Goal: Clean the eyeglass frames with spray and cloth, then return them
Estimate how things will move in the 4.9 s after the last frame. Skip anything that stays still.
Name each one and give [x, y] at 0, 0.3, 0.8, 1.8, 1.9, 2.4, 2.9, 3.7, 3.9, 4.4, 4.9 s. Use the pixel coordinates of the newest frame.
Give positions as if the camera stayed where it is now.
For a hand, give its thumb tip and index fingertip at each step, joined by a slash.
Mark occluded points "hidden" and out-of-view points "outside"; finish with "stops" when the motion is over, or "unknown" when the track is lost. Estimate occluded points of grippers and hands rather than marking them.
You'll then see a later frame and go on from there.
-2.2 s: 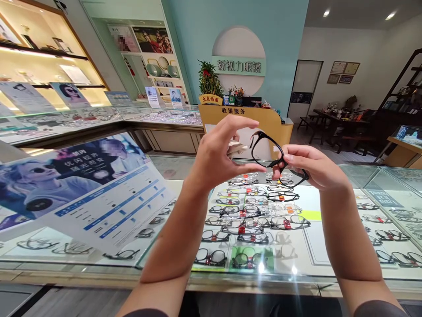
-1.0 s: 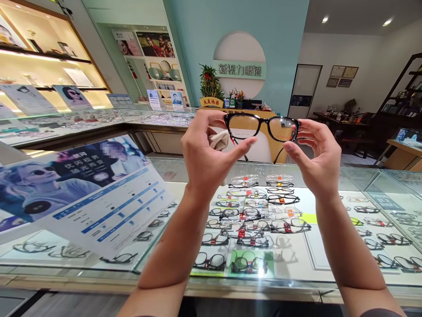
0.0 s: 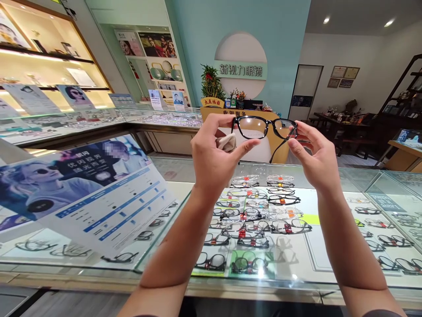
black-framed eyeglasses: [266, 128] [264, 130] [264, 130] [273, 127] [272, 127] [268, 128] [269, 129] [273, 132] [274, 133] [275, 132] [274, 136]
beige cleaning cloth: [226, 143] [230, 144] [230, 143] [231, 142] [231, 142] [233, 146] [233, 146] [239, 147] [240, 148] [243, 148] [240, 153]
left hand: [258, 140]/[236, 119] [262, 144]/[242, 118] [261, 140]/[243, 118] [258, 140]/[243, 118] [259, 141]/[242, 118] [258, 145]/[238, 112] [262, 146]/[229, 111] [266, 144]/[238, 111] [267, 145]/[239, 108] [269, 145]/[243, 112] [272, 154]/[240, 113]
right hand: [287, 139]/[289, 120] [284, 141]/[285, 123] [281, 143]/[283, 128] [287, 140]/[301, 117] [285, 142]/[301, 117] [280, 151]/[297, 117] [308, 128]/[300, 120] [311, 125]/[299, 124] [314, 124]/[298, 124] [313, 126]/[301, 123] [310, 126]/[297, 129]

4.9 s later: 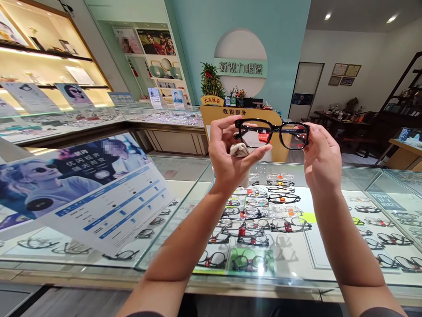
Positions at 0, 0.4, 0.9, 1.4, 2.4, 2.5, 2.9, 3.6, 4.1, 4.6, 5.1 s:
black-framed eyeglasses: [274, 134] [271, 133] [267, 130] [266, 154] [252, 154] [249, 156] [243, 183] [237, 203] stops
clear-framed eyeglasses: hidden hidden hidden hidden hidden hidden hidden [250, 181] [242, 177] [262, 168] [264, 174]
beige cleaning cloth: [239, 151] [239, 151] [233, 155] [235, 178] [235, 183] [231, 184] hidden hidden [227, 182] [247, 190] [242, 207]
left hand: [272, 153]/[239, 111] [270, 152]/[238, 114] [252, 140]/[238, 104] [256, 136]/[265, 141] [268, 145]/[266, 168] [264, 159]/[253, 171] [234, 174]/[230, 169] [240, 192]/[243, 187] [242, 179]/[242, 179] [263, 168]/[256, 170] [263, 191]/[259, 181]
right hand: [310, 124]/[298, 127] [300, 126]/[290, 131] [301, 129]/[289, 131] [269, 161]/[259, 134] [261, 156]/[260, 155] [263, 154]/[262, 153] [253, 182]/[254, 183] [246, 197]/[245, 199] [250, 191]/[247, 189] [263, 178]/[265, 182] [265, 188]/[265, 191]

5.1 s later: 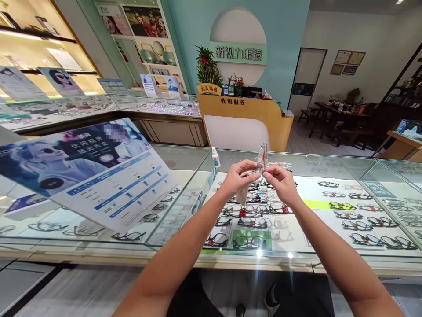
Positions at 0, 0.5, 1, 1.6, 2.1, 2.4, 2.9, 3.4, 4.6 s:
clear-framed eyeglasses: [262, 160] [263, 162] [270, 165] [268, 162] [257, 152] [266, 159] [272, 160] stops
beige cleaning cloth: [242, 191] [242, 192] [245, 198] [246, 196] [242, 190] [244, 193] [234, 189] [206, 181] hidden
small white spray bottle: [216, 158] [216, 158] [216, 158] [216, 158] [216, 158] [216, 158] [216, 158] [216, 158] [213, 144]
left hand: [262, 176]/[258, 168] [261, 171]/[258, 166] [271, 180]/[265, 173] [268, 177]/[263, 171] [258, 164]/[252, 161] [266, 174]/[261, 168] [248, 161]/[247, 162] [213, 168]/[209, 169] [219, 151]/[213, 148]
right hand: [263, 172]/[264, 176] [281, 160]/[279, 162] [269, 169]/[285, 152] [280, 168]/[282, 146] [276, 171]/[275, 159] [254, 184]/[255, 168] [258, 178]/[257, 163] [260, 175]/[260, 159] [259, 175]/[259, 164]

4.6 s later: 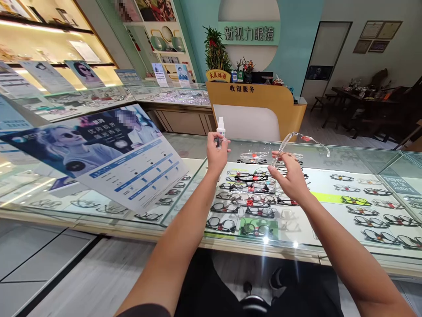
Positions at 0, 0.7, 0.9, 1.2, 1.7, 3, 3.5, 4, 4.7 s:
clear-framed eyeglasses: [285, 150] [276, 156] [272, 157] [269, 158] [280, 153] [280, 157] [278, 156] [278, 156] [272, 157]
beige cleaning cloth: hidden [213, 170] [213, 170] [213, 170] [213, 170] [213, 170] [215, 169] [216, 169] [235, 154]
small white spray bottle: [221, 131] [243, 156] [248, 158] [255, 160] [257, 164] [210, 150] stops
left hand: [228, 139]/[222, 137] [229, 129]/[246, 162] [250, 143]/[253, 161] [259, 152]/[254, 167] [268, 162]/[257, 170] [209, 149]/[202, 143] [220, 167]/[221, 164] [220, 162]/[219, 161] [234, 128]/[226, 142]
right hand: [268, 166]/[268, 154] [266, 168]/[261, 166] [266, 168]/[258, 169] [262, 174]/[254, 176] [274, 161]/[263, 161] [274, 161]/[264, 160] [273, 162]/[264, 162] [273, 162]/[263, 162] [269, 168]/[257, 166]

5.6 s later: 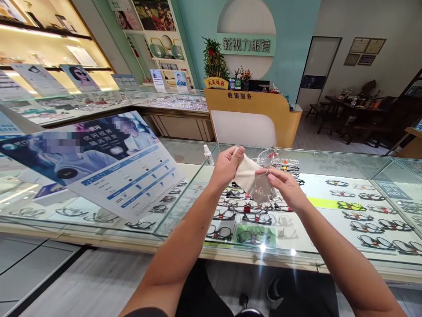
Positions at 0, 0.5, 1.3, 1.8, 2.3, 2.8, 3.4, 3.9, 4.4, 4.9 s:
clear-framed eyeglasses: [266, 171] [265, 170] [267, 172] [274, 168] [268, 170] [271, 168] [283, 167] [278, 169] [273, 167] [262, 153]
beige cleaning cloth: [251, 176] [248, 174] [243, 182] [248, 178] [241, 173] [245, 170] [268, 183] [272, 183] [267, 183] [258, 174]
left hand: [247, 145]/[235, 162] [248, 152]/[243, 158] [265, 171]/[251, 171] [257, 160]/[251, 168] [248, 149]/[235, 162] [247, 149]/[234, 162] [281, 193]/[273, 183] [278, 176]/[265, 178] [270, 170]/[267, 184] [253, 159]/[259, 167]
right hand: [266, 174]/[253, 174] [266, 174]/[254, 174] [265, 184]/[254, 175] [272, 178]/[261, 168] [264, 180]/[253, 176] [269, 172]/[258, 168] [278, 164]/[267, 162] [275, 167]/[263, 166] [277, 161]/[262, 169] [268, 177]/[276, 182]

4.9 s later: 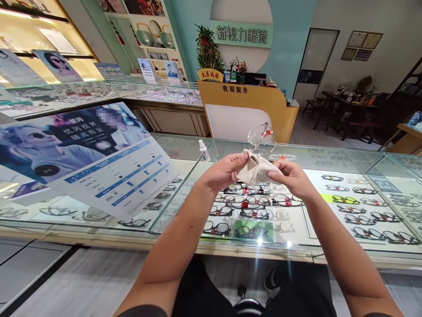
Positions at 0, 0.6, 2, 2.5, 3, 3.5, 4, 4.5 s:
clear-framed eyeglasses: [260, 148] [257, 149] [272, 159] [275, 157] [272, 157] [260, 159] [258, 162] [257, 163]
beige cleaning cloth: [257, 169] [257, 173] [267, 181] [275, 179] [274, 178] [260, 162] [256, 164] [252, 164]
left hand: [251, 154]/[256, 163] [248, 158]/[250, 166] [279, 174]/[270, 173] [278, 175]/[274, 175] [272, 162]/[272, 172] [257, 151]/[261, 164] [257, 154]/[258, 164] [250, 150]/[250, 164]
right hand: [266, 173]/[274, 177] [270, 169]/[276, 181] [273, 158]/[264, 161] [278, 156]/[270, 160] [274, 158]/[269, 163] [265, 169]/[263, 178] [262, 172]/[257, 181] [260, 176]/[252, 185]

